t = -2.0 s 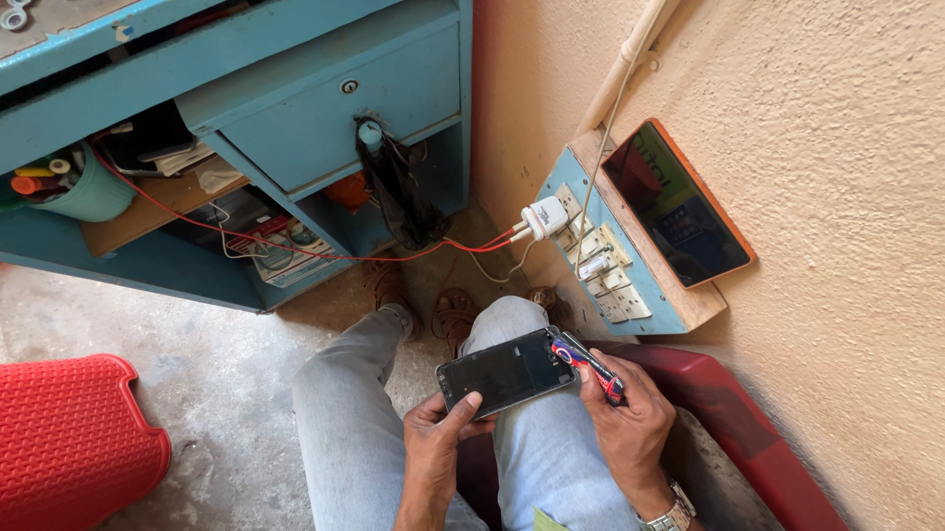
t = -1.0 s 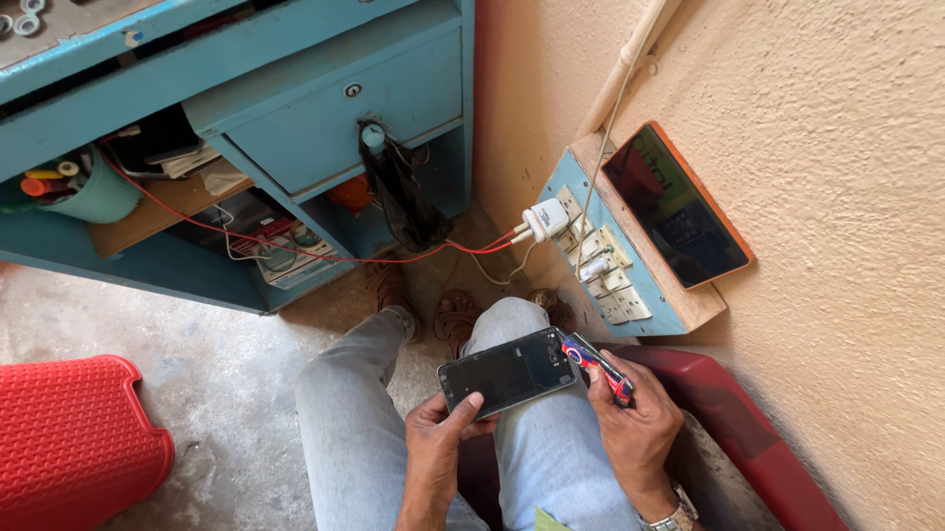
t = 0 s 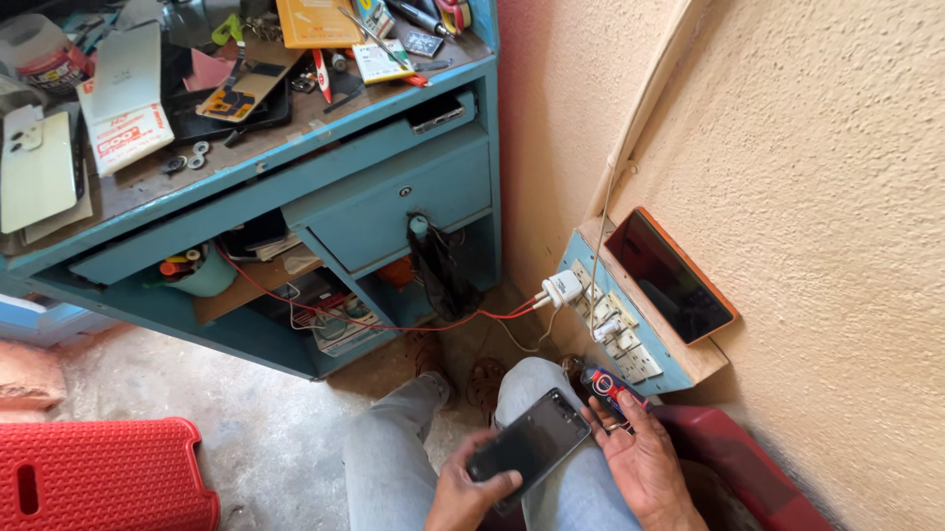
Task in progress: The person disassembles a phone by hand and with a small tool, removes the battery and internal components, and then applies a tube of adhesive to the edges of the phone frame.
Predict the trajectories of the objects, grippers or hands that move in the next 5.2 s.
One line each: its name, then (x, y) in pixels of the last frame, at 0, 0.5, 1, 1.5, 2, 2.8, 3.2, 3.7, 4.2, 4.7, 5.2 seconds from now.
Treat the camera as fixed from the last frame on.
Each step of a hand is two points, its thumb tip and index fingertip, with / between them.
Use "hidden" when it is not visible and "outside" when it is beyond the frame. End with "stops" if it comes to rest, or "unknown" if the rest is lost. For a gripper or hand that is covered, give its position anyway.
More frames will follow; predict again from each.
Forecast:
black phone frame: (529, 445) (547, 481) (565, 465) (567, 464) (567, 464) (565, 462) (567, 463) (567, 462) (565, 460) (564, 458) (536, 464)
red and blue adhesive tube: (613, 389) (597, 395) (578, 421) (572, 424) (570, 423) (577, 420) (584, 419) (594, 416) (603, 413) (622, 414) (615, 406)
left hand: (514, 475)/(498, 433) (547, 461)/(543, 446) (551, 441)/(541, 428) (555, 440)/(545, 427) (555, 440)/(544, 427) (554, 440)/(543, 426) (554, 441)/(544, 426) (553, 440)/(542, 427) (552, 439)/(541, 426) (549, 440)/(529, 410) (516, 432)/(499, 412)
right hand: (628, 400)/(618, 394) (610, 396)/(601, 391) (576, 424)/(580, 407) (568, 427)/(574, 407) (568, 426)/(574, 406) (574, 422)/(582, 405) (582, 420)/(591, 403) (592, 415)/(601, 398) (601, 412)/(612, 396) (622, 414)/(622, 402) (626, 408)/(616, 405)

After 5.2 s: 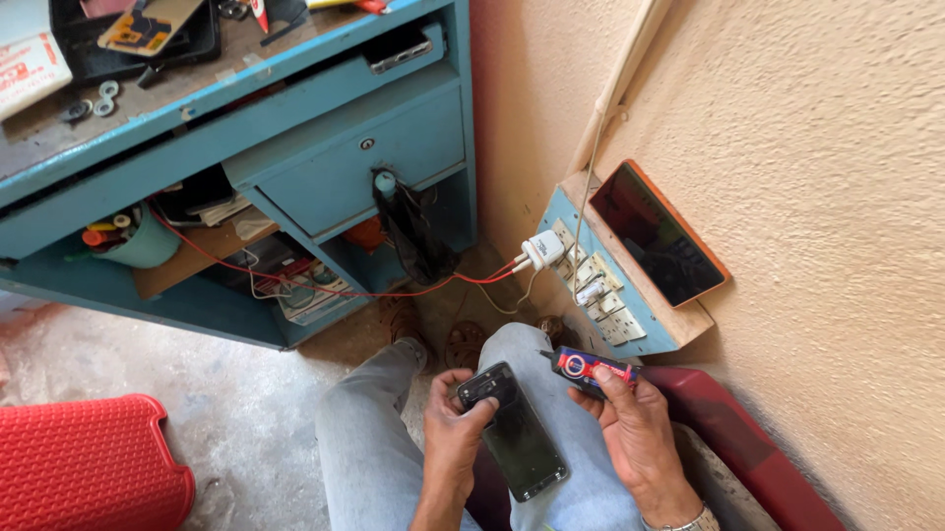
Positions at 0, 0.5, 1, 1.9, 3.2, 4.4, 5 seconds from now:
black phone frame: (512, 431) (540, 408) (545, 397) (545, 397) (541, 397) stops
red and blue adhesive tube: (594, 370) (546, 391) (534, 411) (541, 405) (579, 394) (611, 383) (615, 384)
left hand: (492, 399)/(473, 379) (513, 414)/(493, 384) (515, 414)/(494, 388) (517, 413)/(495, 387) (515, 413)/(494, 390) stops
right hand: (605, 372)/(594, 369) (547, 396)/(550, 377) (532, 415)/(538, 391) (536, 409)/(546, 389) (578, 394)/(588, 378) (610, 382)/(621, 366) (615, 381)/(629, 365)

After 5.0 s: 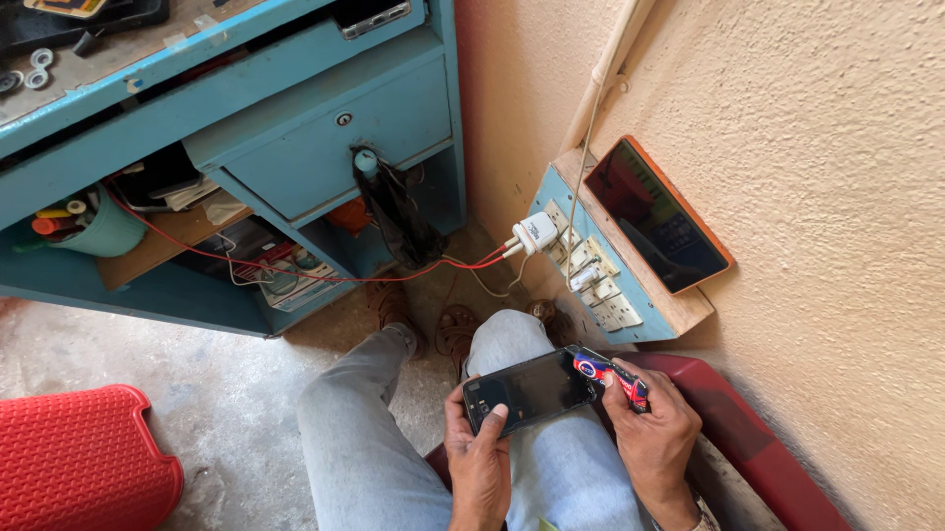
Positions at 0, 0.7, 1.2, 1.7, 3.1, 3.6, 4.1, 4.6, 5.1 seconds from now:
black phone frame: (529, 391) (526, 392) (521, 402) (527, 418) (541, 416) stops
red and blue adhesive tube: (610, 378) (613, 380) (620, 381) (608, 372) (542, 399) (538, 398) (540, 395) stops
left hand: (502, 408)/(477, 383) (499, 409)/(476, 383) (494, 424)/(469, 381) (526, 454)/(514, 429) (535, 419)/(525, 394) stops
right hand: (609, 374)/(624, 358) (612, 377)/(627, 361) (619, 380)/(634, 365) (616, 375)/(608, 367) (539, 404)/(546, 381) (536, 404)/(542, 379) (538, 401)/(544, 376) stops

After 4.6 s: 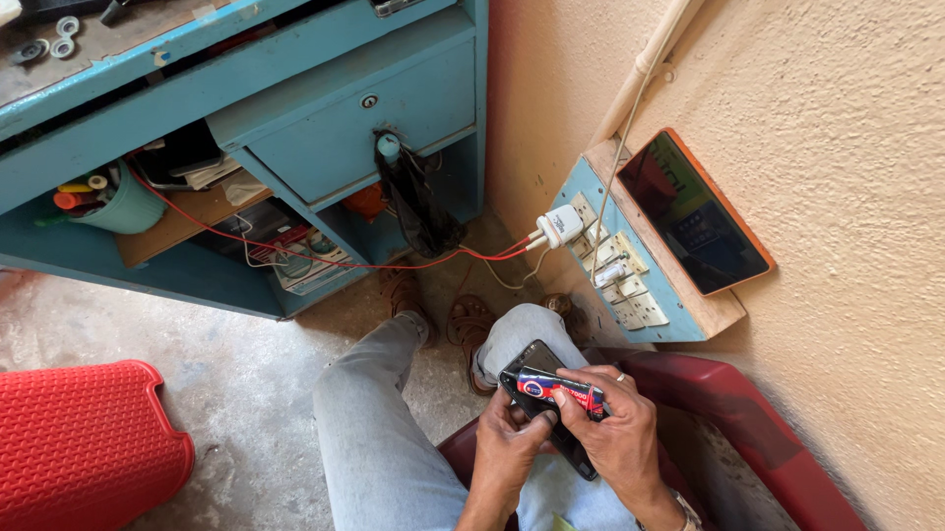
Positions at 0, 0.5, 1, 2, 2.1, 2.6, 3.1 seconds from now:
red and blue adhesive tube: (558, 389) (564, 387) (567, 384) (579, 383) (591, 379) (624, 362) (622, 311)
left hand: (550, 413)/(543, 389) (551, 413)/(543, 387) (552, 413)/(544, 387) (551, 415)/(542, 385) (550, 416)/(540, 385) (541, 424)/(539, 394) (537, 424)/(528, 404)
right hand: (555, 394)/(564, 370) (561, 391)/(569, 368) (564, 387)/(571, 366) (576, 387)/(583, 366) (592, 381)/(598, 360) (631, 368)/(620, 351) (636, 332)/(626, 306)

